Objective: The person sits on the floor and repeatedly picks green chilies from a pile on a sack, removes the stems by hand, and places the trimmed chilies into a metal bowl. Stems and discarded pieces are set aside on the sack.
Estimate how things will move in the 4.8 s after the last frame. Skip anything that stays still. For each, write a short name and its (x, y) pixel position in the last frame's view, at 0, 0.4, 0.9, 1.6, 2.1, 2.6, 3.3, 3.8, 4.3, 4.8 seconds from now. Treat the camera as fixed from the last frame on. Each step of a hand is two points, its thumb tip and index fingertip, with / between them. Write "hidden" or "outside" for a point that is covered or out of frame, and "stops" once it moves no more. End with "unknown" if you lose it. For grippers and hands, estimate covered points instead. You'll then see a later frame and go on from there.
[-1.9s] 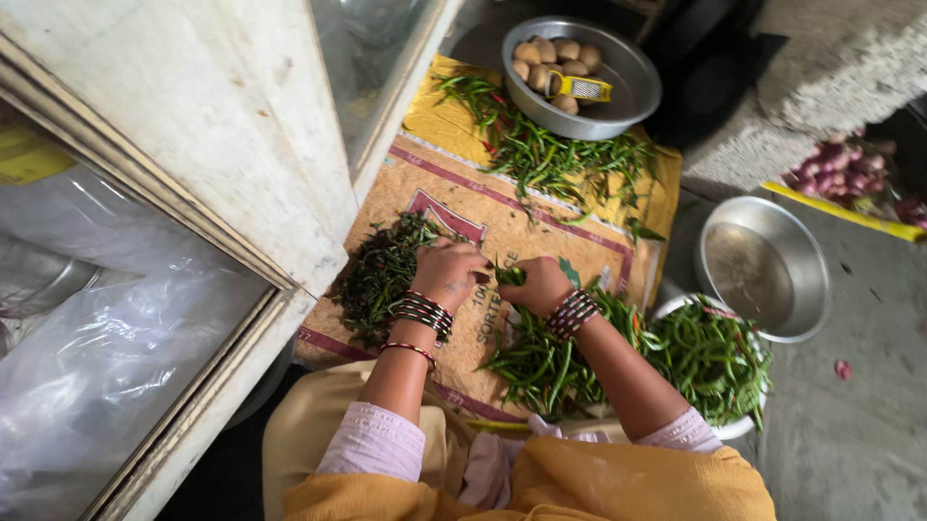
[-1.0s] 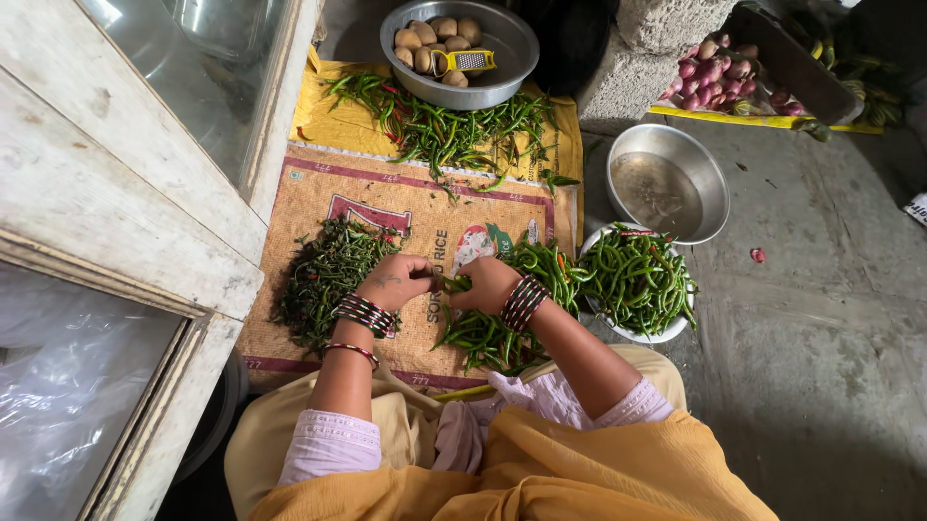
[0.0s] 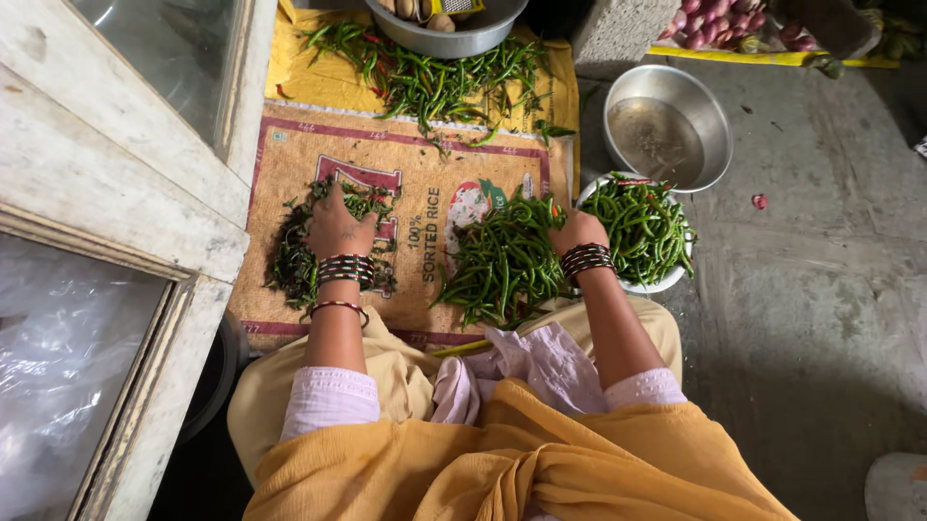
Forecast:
small orange-red chili: (555, 211) (551, 195) (506, 175) stops
left hand: (372, 217)/(332, 186) (396, 229)/(375, 212) outside/(841, 519) outside (392, 298)/(389, 291) (410, 318)/(411, 304) (422, 335)/(422, 324) (427, 345)/(426, 334) (429, 334)/(428, 324) (447, 341)/(443, 335)
right hand: (548, 228)/(567, 220) (540, 218)/(565, 205) (586, 205)/(585, 186) (574, 214)/(567, 206) (558, 161)/(550, 152) (549, 143)/(545, 142) (598, 114)/(602, 119) (553, 116)/(565, 123) (491, 165)/(473, 154) (494, 94)/(522, 67)

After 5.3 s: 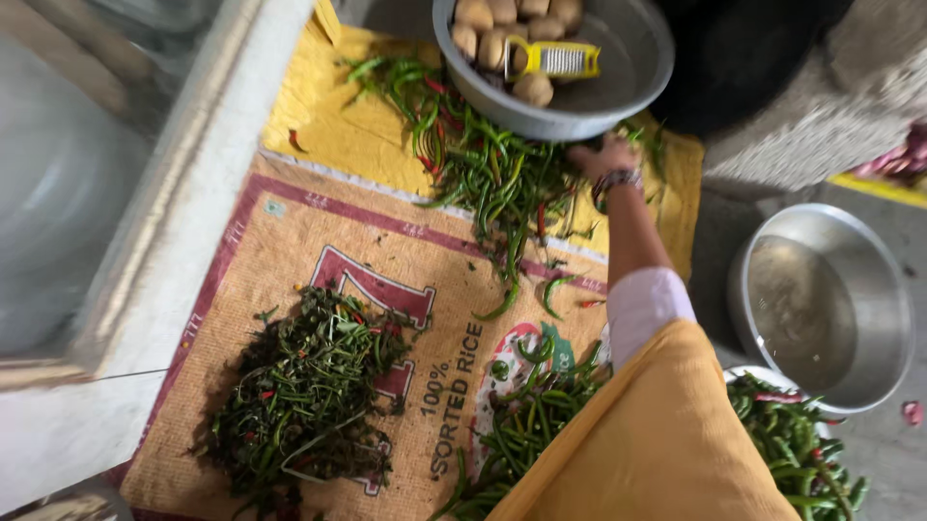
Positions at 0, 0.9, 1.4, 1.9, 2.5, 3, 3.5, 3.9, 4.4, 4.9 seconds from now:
pile of untrimmed green chilies: (504, 174) (494, 201) stops
green chili: hidden hidden hidden (435, 362) (476, 468) hidden hidden hidden hidden hidden
green chili: hidden hidden hidden hidden hidden hidden (474, 320) (446, 412) (425, 438) hidden
left hand: outside (460, 470)/(461, 464) (410, 419)/(404, 406) (398, 428)/(407, 400) (457, 474)/(454, 455) (377, 403)/(365, 380) (393, 399)/(378, 372) (424, 429)/(419, 401) (409, 407)/(397, 412) (376, 361)/(375, 381)
right hand: (567, 158)/(604, 131) (532, 285)/(523, 262) (472, 314)/(480, 306) (447, 356)/(455, 343) (483, 481)/(478, 453) (463, 376)/(471, 365) (458, 329)/(474, 320) (439, 430)/(446, 410) (424, 465)/(413, 442) (403, 389)/(406, 397)

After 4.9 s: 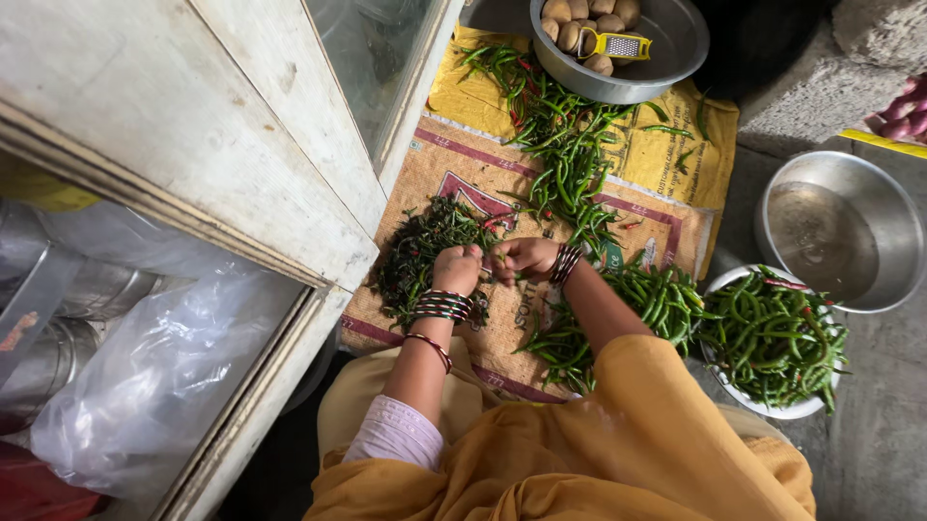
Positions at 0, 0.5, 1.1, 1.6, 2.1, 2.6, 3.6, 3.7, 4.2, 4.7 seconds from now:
left hand: (480, 248)/(477, 266) (479, 249)/(461, 233) (515, 278)/(506, 278) (503, 276)/(501, 276) (459, 250)/(446, 233) (478, 252)/(451, 229) outside outside outside (482, 239)/(480, 238)
right hand: (500, 261)/(501, 269) (499, 208)/(514, 222) (521, 295)/(522, 289) (521, 305)/(525, 299) (534, 318)/(535, 309) (530, 331)/(536, 306) (760, 266)/(760, 257) (764, 263)/(766, 255) (659, 271)/(659, 261) (594, 225)/(598, 217)

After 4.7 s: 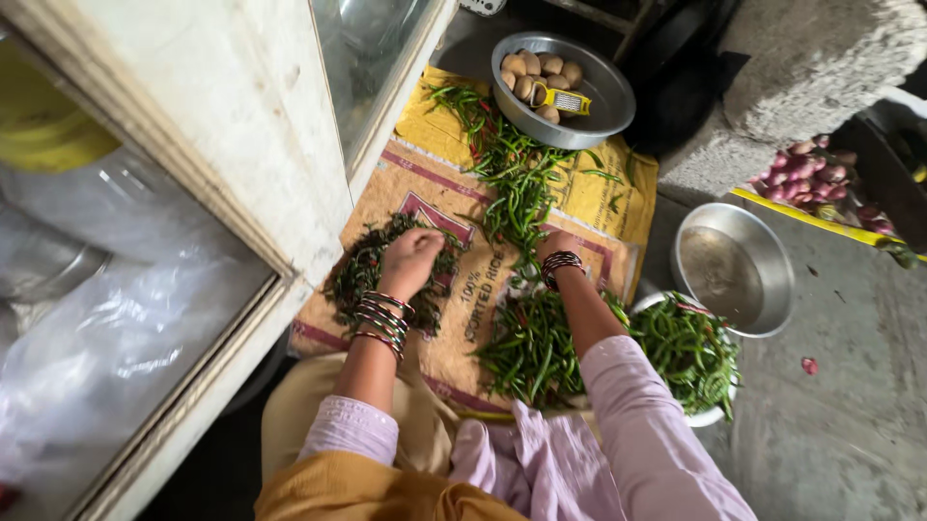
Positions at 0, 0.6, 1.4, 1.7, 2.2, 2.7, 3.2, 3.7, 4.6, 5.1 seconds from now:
green chili: hidden hidden hidden hidden hidden hidden (498, 261) (489, 290) hidden hidden
left hand: (438, 238)/(436, 239) (468, 254)/(458, 259) (471, 268)/(469, 268) (469, 278)/(464, 279) (433, 245)/(434, 225) (449, 258)/(429, 245) (461, 264)/(458, 247) (479, 289)/(471, 288) (413, 250)/(405, 222) (439, 256)/(425, 241)
right hand: (539, 240)/(543, 234) (511, 255)/(530, 263) (471, 288)/(468, 287) (476, 290)/(470, 287) (476, 262)/(474, 269) (515, 244)/(512, 254) (485, 262)/(491, 260) (472, 299)/(473, 292) (514, 259)/(520, 259) (502, 264)/(510, 263)

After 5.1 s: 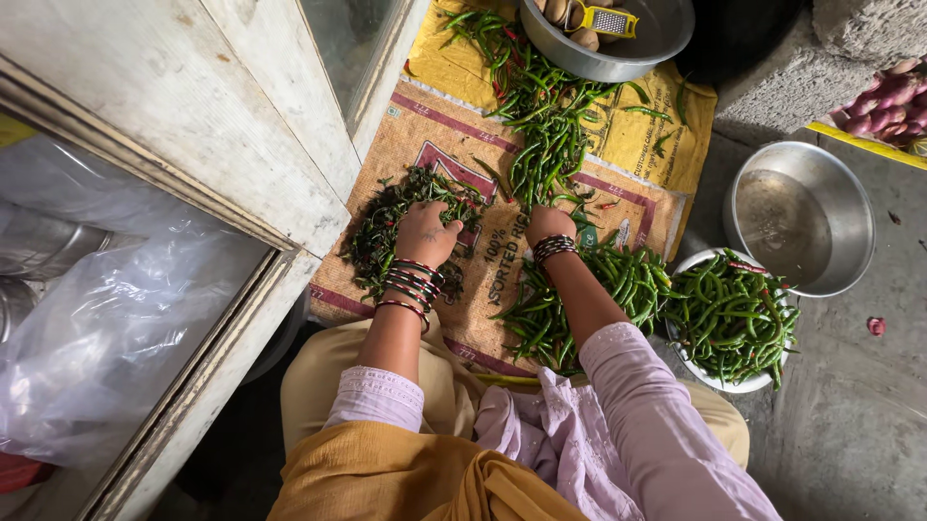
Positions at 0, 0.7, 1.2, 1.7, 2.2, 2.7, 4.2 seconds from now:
handful of green chilies: hidden (553, 208) (512, 218) (511, 216) (525, 225) (512, 233) hidden
left hand: (459, 222)/(443, 205) (477, 228)/(461, 215) (485, 235)/(489, 213) (503, 231)/(500, 222) (492, 223)/(494, 210) (492, 226)/(495, 223) (470, 235)/(445, 215)
right hand: (528, 227)/(537, 225) (545, 217)/(560, 213) (509, 231)/(518, 224) (510, 224)/(515, 218) (511, 235)/(517, 227) (499, 251)/(514, 238) (561, 233)/(565, 230)

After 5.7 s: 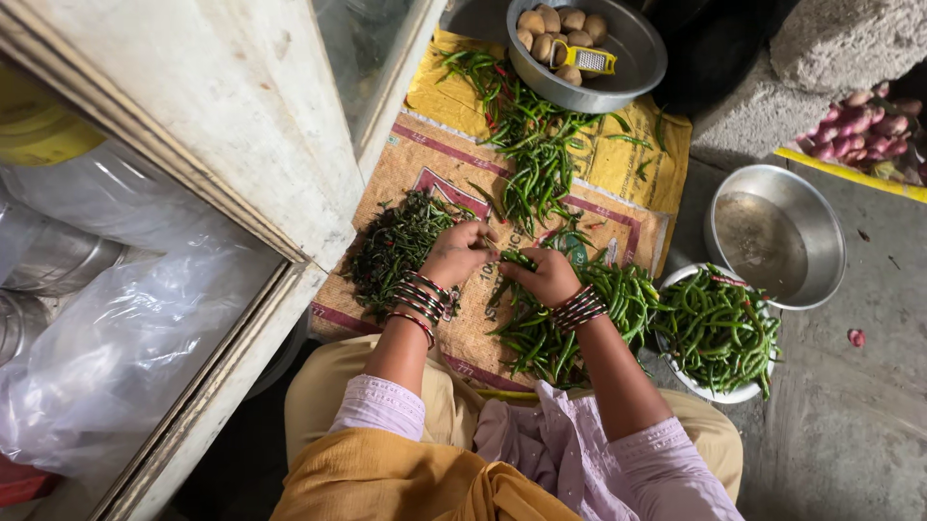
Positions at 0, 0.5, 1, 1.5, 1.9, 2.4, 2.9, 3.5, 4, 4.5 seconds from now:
handful of green chilies: (516, 260) (524, 297) hidden hidden hidden hidden hidden hidden hidden hidden
few green chilies: hidden hidden hidden hidden hidden hidden hidden (523, 251) (522, 257) (508, 279)
left hand: (497, 253)/(497, 237) (509, 271)/(509, 257) (463, 236)/(441, 207) (468, 236)/(446, 211) (472, 239)/(453, 216) (475, 240)/(455, 218) (476, 240)/(459, 221) (505, 246)/(504, 237) (494, 252)/(496, 254) (497, 266)/(501, 259)
right hand: (503, 269)/(515, 270) (520, 304)/(511, 304) (628, 259)/(655, 267) (552, 251)/(543, 238) (546, 259)/(550, 256) (564, 226)/(577, 232) (541, 227)/(564, 241) (505, 259)/(523, 269) (506, 264)/(505, 268) (499, 289)/(502, 285)

